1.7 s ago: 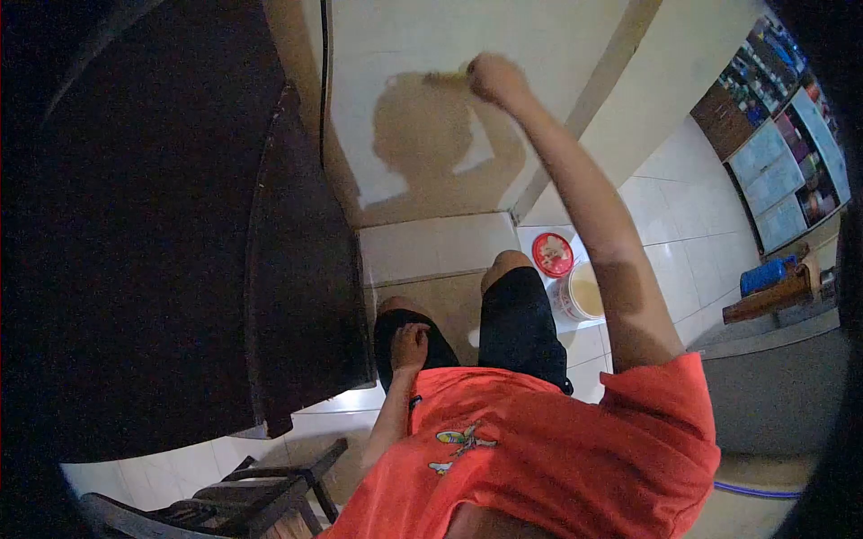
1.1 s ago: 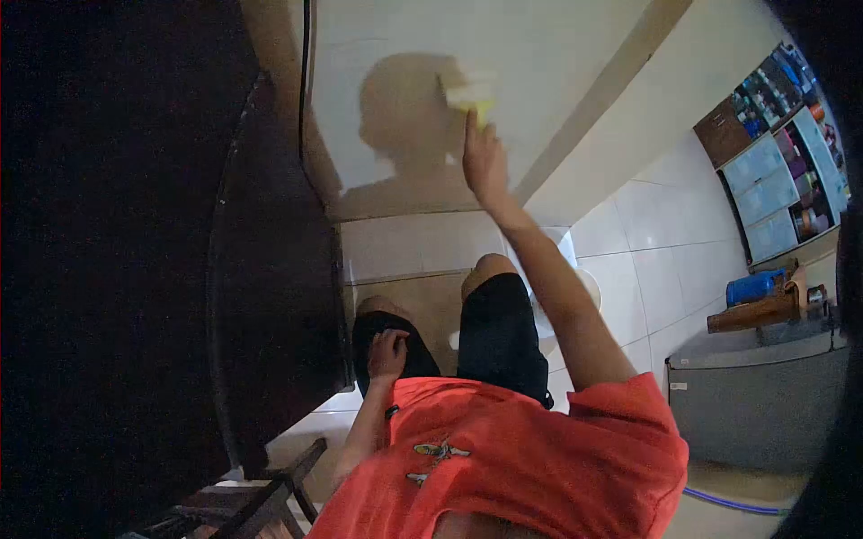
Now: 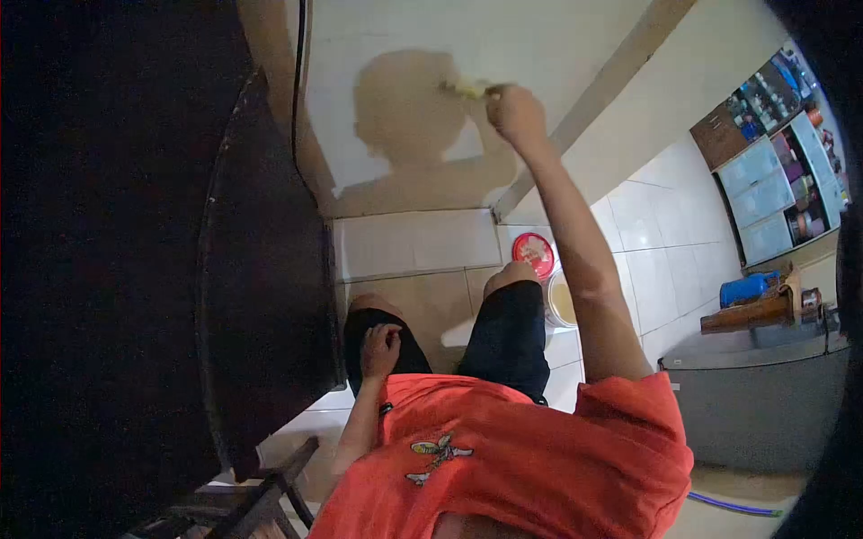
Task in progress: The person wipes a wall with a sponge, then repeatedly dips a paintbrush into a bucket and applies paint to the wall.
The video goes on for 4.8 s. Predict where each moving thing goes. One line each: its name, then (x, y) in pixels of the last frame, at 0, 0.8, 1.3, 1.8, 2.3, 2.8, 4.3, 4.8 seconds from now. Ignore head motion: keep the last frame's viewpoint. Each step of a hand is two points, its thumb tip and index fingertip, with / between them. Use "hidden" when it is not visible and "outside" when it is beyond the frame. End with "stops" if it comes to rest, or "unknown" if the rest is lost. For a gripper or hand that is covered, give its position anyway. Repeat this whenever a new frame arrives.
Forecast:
wide yellow-handled paintbrush: (473, 90) (442, 162) (436, 201) (429, 122) (396, 113) (400, 179) (370, 131) (395, 187)
right hand: (495, 101)/(492, 96) (446, 194)/(444, 168) (440, 219)/(438, 205) (449, 140)/(448, 129) (400, 148)/(400, 126) (400, 206)/(398, 190) (367, 157)/(377, 157) (393, 201)/(400, 204)

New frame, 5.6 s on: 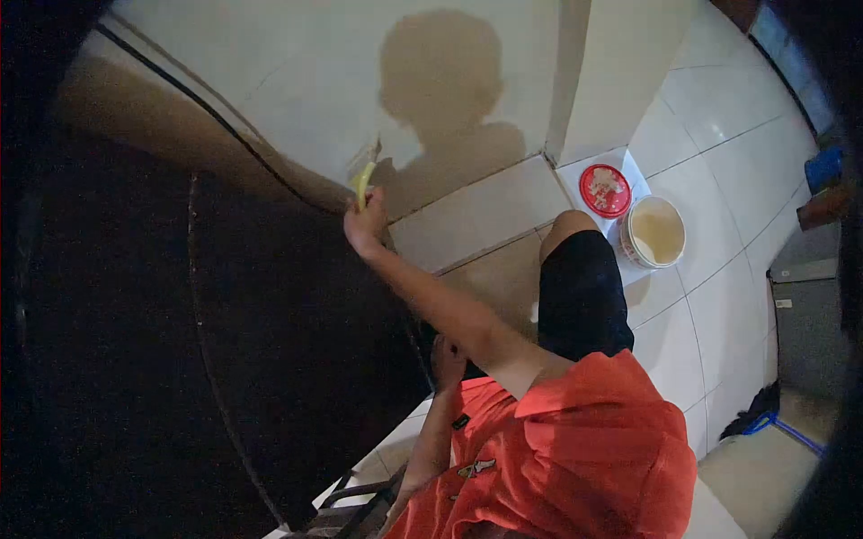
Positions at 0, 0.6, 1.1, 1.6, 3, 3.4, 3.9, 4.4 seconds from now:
wide yellow-handled paintbrush: (364, 175) (380, 163) (462, 188) (512, 133) (529, 133) (540, 60) (529, 95) (539, 163)
right hand: (352, 198)/(365, 194) (386, 183)/(396, 179) (462, 204)/(472, 204) (510, 139)/(516, 144) (533, 136)/(533, 142) (555, 70)/(553, 75) (537, 112)/(539, 113) (541, 167)/(544, 174)

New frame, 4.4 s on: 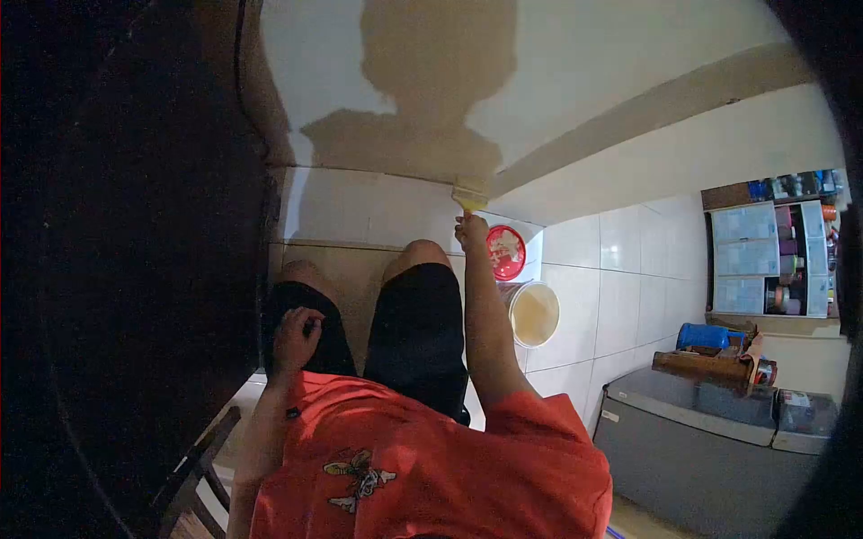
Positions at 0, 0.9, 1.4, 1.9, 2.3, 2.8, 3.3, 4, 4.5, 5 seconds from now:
wide yellow-handled paintbrush: (469, 199) (589, 83) (454, 141) (426, 198) (468, 123) outside (419, 32) (368, 175) (381, 22) outside
left hand: (317, 323)/(317, 317) (326, 324)/(324, 319) (322, 325)/(320, 320) (320, 323)/(318, 318) (328, 322)/(328, 318) (336, 326)/(334, 321) (334, 325)/(333, 319) stops
right hand: (468, 204)/(467, 211) (585, 116)/(574, 117) (449, 159)/(450, 166) (423, 194)/(421, 202) (469, 121)/(464, 119) outside (408, 51)/(412, 63) (354, 173)/(356, 178) (350, 22)/(347, 21) outside

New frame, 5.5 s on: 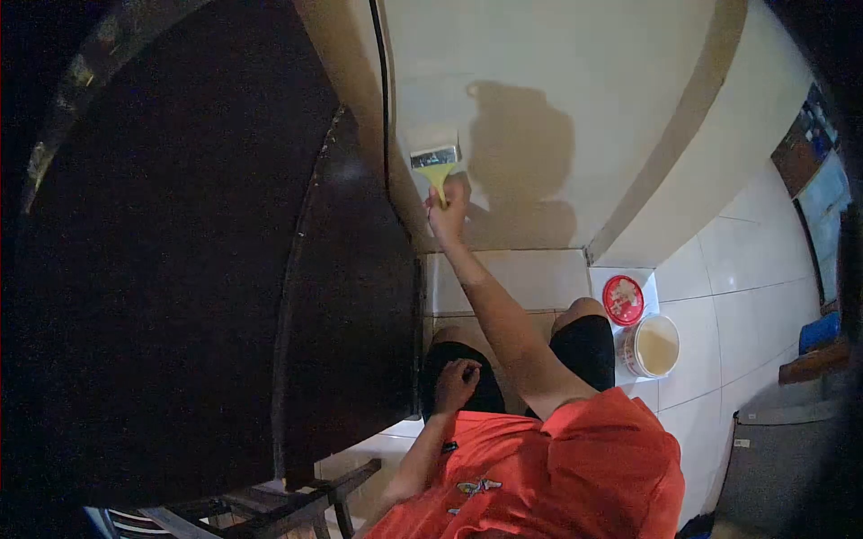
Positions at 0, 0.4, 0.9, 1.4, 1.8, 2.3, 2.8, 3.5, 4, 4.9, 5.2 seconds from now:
wide yellow-handled paintbrush: (436, 168) (438, 205) (455, 261) (419, 181) (468, 99) (570, 57) outside outside (403, 69) outside outside
black power cable: (386, 94) (386, 94) (386, 94) (386, 94) (386, 94) (363, 3) outside outside hidden hidden hidden
left hand: (478, 370)/(476, 365) (476, 363)/(475, 359) (474, 365)/(473, 361) (472, 367)/(471, 362) (444, 269)/(441, 263) (406, 74)/(379, 54) (378, 69)/(348, 63) (348, 54)/(333, 31) (328, 65)/(320, 47) (350, 53)/(339, 20) (349, 54)/(339, 15)
right hand: (431, 187)/(439, 188) (434, 221)/(445, 218) (444, 271)/(455, 271) (407, 190)/(417, 188) (467, 127)/(478, 132) (581, 88)/(586, 98) outside outside (402, 92)/(415, 95) outside unknown

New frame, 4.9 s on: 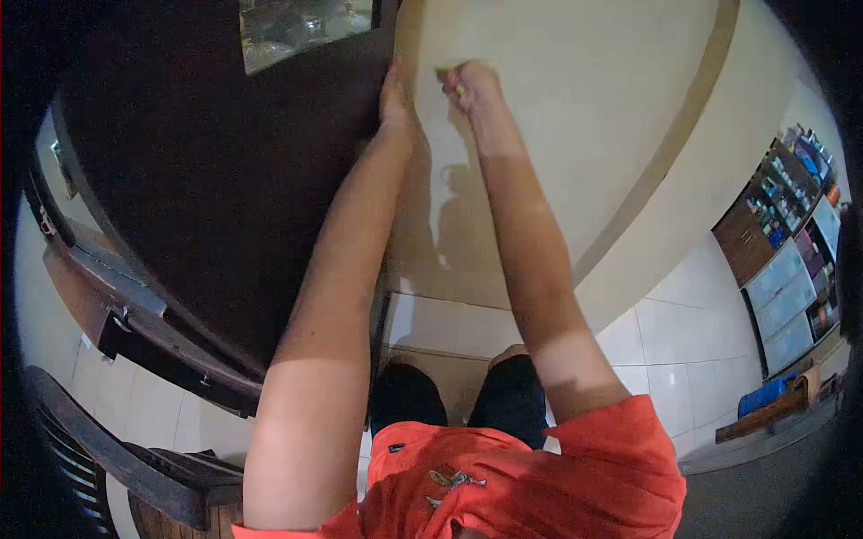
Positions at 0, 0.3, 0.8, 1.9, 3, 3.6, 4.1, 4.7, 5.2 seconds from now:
wide yellow-handled paintbrush: (456, 78) (469, 8) (441, 102) (473, 141) (425, 229) (416, 246) (432, 141) (403, 237) (418, 294)
left hand: (409, 110)/(410, 81) (413, 111)/(416, 80) (403, 115)/(408, 86) (408, 111)/(408, 84) (399, 108)/(395, 92) unknown
right hand: (456, 69)/(452, 65) outside (433, 114)/(436, 118) (479, 123)/(473, 133) (420, 244)/(428, 241) (409, 240)/(409, 234) (419, 161)/(424, 169) (393, 251)/(405, 253) (407, 302)/(414, 299)

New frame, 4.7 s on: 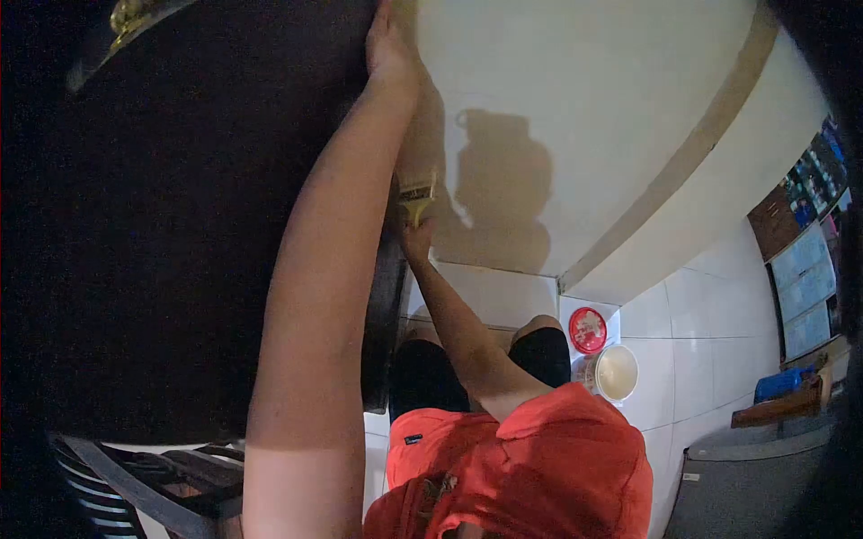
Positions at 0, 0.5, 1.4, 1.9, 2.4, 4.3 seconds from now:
wide yellow-handled paintbrush: (417, 201) (436, 260) (464, 181) (441, 239) (477, 276) (576, 254)
right hand: (406, 217)/(420, 218) (425, 269)/(432, 265) (457, 201)/(459, 210) (431, 253)/(435, 256) (464, 279)/(465, 282) (577, 252)/(576, 252)

